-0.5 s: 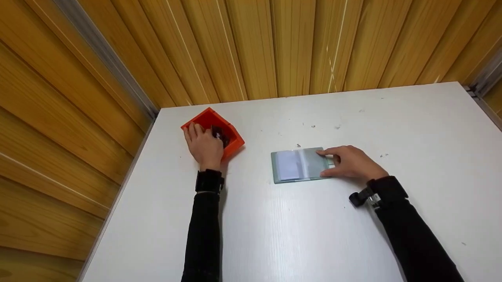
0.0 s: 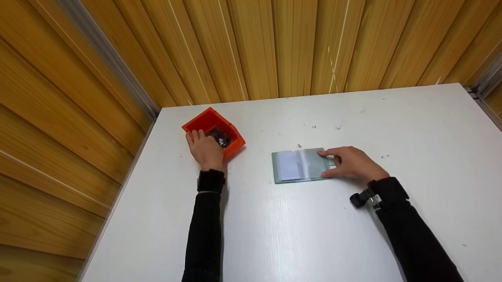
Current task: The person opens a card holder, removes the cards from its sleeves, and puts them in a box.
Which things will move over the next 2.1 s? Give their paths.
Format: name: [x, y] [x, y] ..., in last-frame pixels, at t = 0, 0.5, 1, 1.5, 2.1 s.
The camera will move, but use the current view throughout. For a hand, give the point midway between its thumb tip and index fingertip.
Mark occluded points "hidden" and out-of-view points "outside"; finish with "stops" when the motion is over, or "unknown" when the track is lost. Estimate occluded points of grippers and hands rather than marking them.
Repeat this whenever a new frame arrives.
left hand: [215, 144] [239, 131] [293, 172] stops

